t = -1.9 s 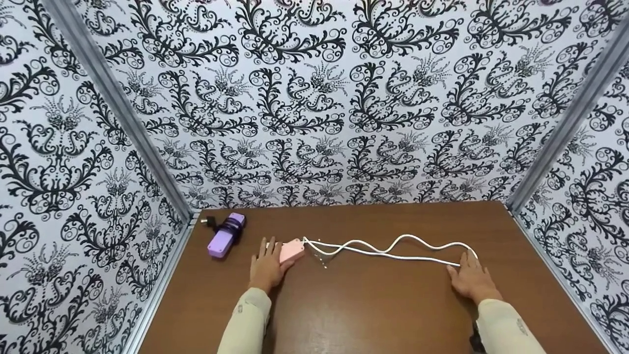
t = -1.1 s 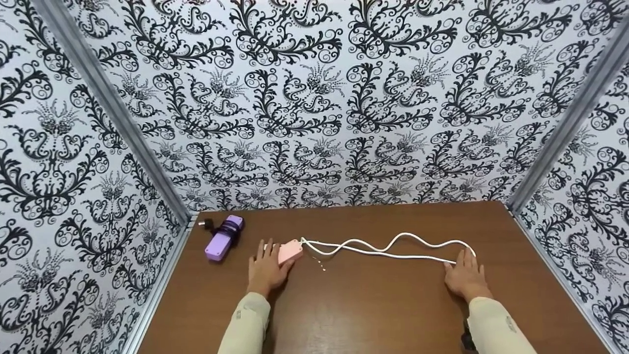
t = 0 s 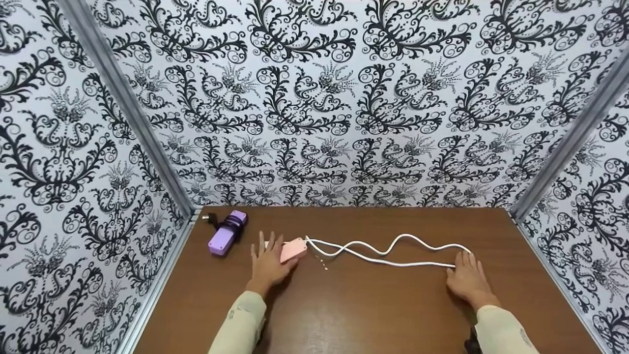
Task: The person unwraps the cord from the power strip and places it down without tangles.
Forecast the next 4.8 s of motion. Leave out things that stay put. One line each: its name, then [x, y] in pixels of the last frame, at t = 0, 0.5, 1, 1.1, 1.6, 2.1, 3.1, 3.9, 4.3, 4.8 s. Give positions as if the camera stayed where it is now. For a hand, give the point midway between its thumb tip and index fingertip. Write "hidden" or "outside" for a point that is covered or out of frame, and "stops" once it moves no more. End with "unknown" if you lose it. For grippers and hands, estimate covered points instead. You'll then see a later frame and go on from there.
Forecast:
purple power strip with black cord: [228, 232] [228, 232] [228, 232] [228, 232] [229, 233] [234, 237] [277, 219] [332, 251] stops
left hand: [292, 250] [267, 250] [223, 242] [223, 241] [224, 251] [229, 253] [277, 235] [331, 264] [336, 267] [331, 268]
right hand: [455, 263] [420, 264] [426, 276] [428, 275] [433, 276] [433, 275] [392, 274] [346, 291] [343, 296] [362, 283]

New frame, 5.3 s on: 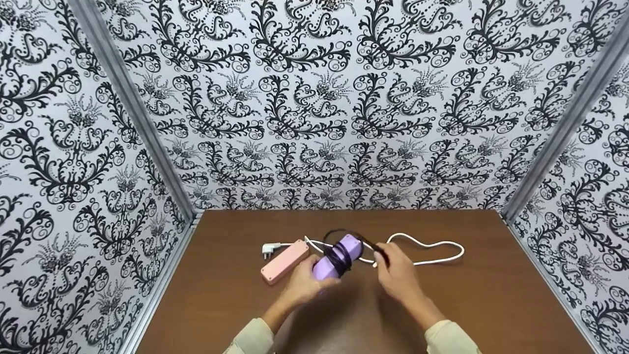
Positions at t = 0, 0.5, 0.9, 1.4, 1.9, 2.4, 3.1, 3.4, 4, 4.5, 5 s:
purple power strip with black cord: [336, 259] [313, 253] [307, 253] [311, 255] [313, 257] [324, 254] [332, 261] [329, 261] [313, 267] [304, 260] [305, 263]
left hand: [334, 277] [317, 269] [311, 269] [313, 271] [315, 273] [325, 271] [333, 278] [329, 278] [313, 283] [306, 276] [308, 279]
right hand: [378, 253] [404, 278] [412, 297] [408, 304] [406, 301] [362, 286] [345, 289] [349, 281] [369, 279] [368, 291] [374, 295]

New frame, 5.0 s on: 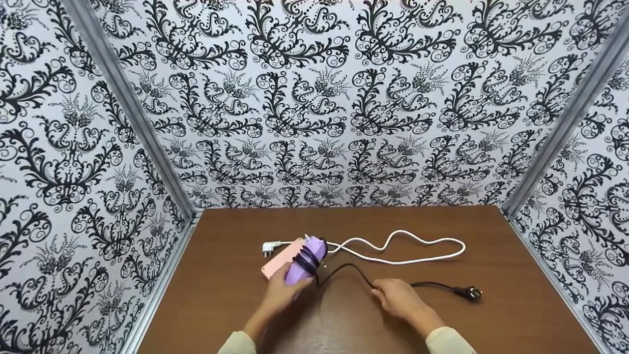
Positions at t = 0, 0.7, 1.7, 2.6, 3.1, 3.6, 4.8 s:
purple power strip with black cord: [306, 262] [309, 260] [323, 264] [323, 267] [306, 259] [301, 260] [313, 257]
left hand: [308, 277] [311, 275] [326, 280] [324, 282] [310, 274] [303, 275] [316, 272]
right hand: [375, 293] [378, 272] [344, 293] [358, 271] [372, 288] [376, 295] [341, 279]

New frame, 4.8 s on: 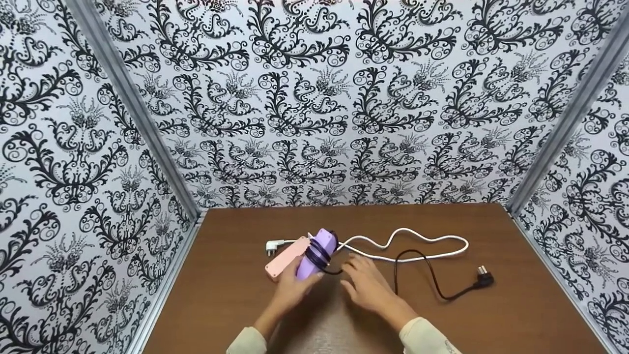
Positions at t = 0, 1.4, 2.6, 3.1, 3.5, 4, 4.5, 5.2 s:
purple power strip with black cord: [316, 255] [319, 257] [299, 257] [298, 257] [306, 260] [319, 255] [326, 260] [326, 269]
left hand: [319, 270] [322, 273] [303, 273] [301, 273] [309, 275] [323, 272] [328, 276] [326, 282]
right hand: [344, 276] [349, 261] [381, 281] [384, 280] [376, 269] [343, 270] [342, 278] [351, 262]

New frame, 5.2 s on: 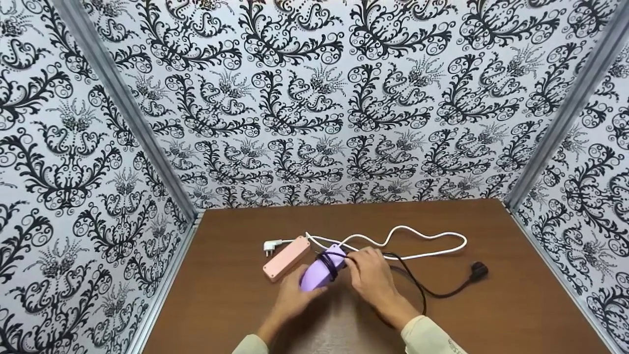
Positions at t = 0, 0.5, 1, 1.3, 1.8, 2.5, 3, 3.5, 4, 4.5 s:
purple power strip with black cord: [323, 268] [321, 269] [304, 259] [305, 258] [307, 258] [316, 257] [318, 255] [319, 256] [317, 258] [310, 258]
left hand: [324, 282] [321, 282] [305, 273] [308, 271] [310, 270] [318, 270] [322, 268] [321, 270] [318, 271] [311, 271]
right hand: [348, 261] [365, 254] [385, 265] [386, 267] [381, 272] [346, 271] [340, 274] [339, 268] [350, 259] [371, 270]

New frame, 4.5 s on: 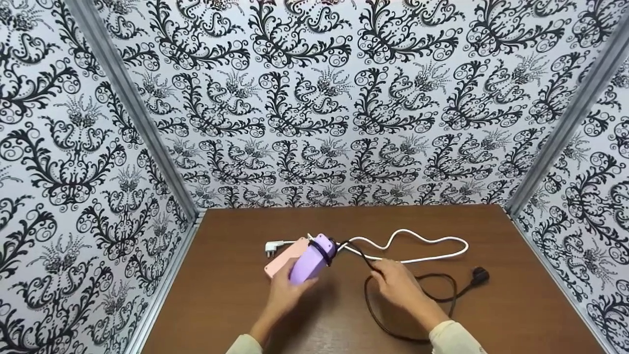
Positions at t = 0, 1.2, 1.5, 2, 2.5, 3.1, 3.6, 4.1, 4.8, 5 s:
purple power strip with black cord: [313, 260] [310, 261] [315, 264] [323, 264] [325, 267] [314, 261] [303, 259] [305, 259] [312, 259] [315, 259]
left hand: [313, 273] [313, 275] [318, 279] [325, 278] [324, 282] [315, 275] [305, 274] [307, 274] [315, 273] [318, 273]
right hand: [373, 273] [379, 274] [360, 267] [342, 283] [343, 283] [364, 276] [391, 283] [389, 281] [357, 273] [346, 280]

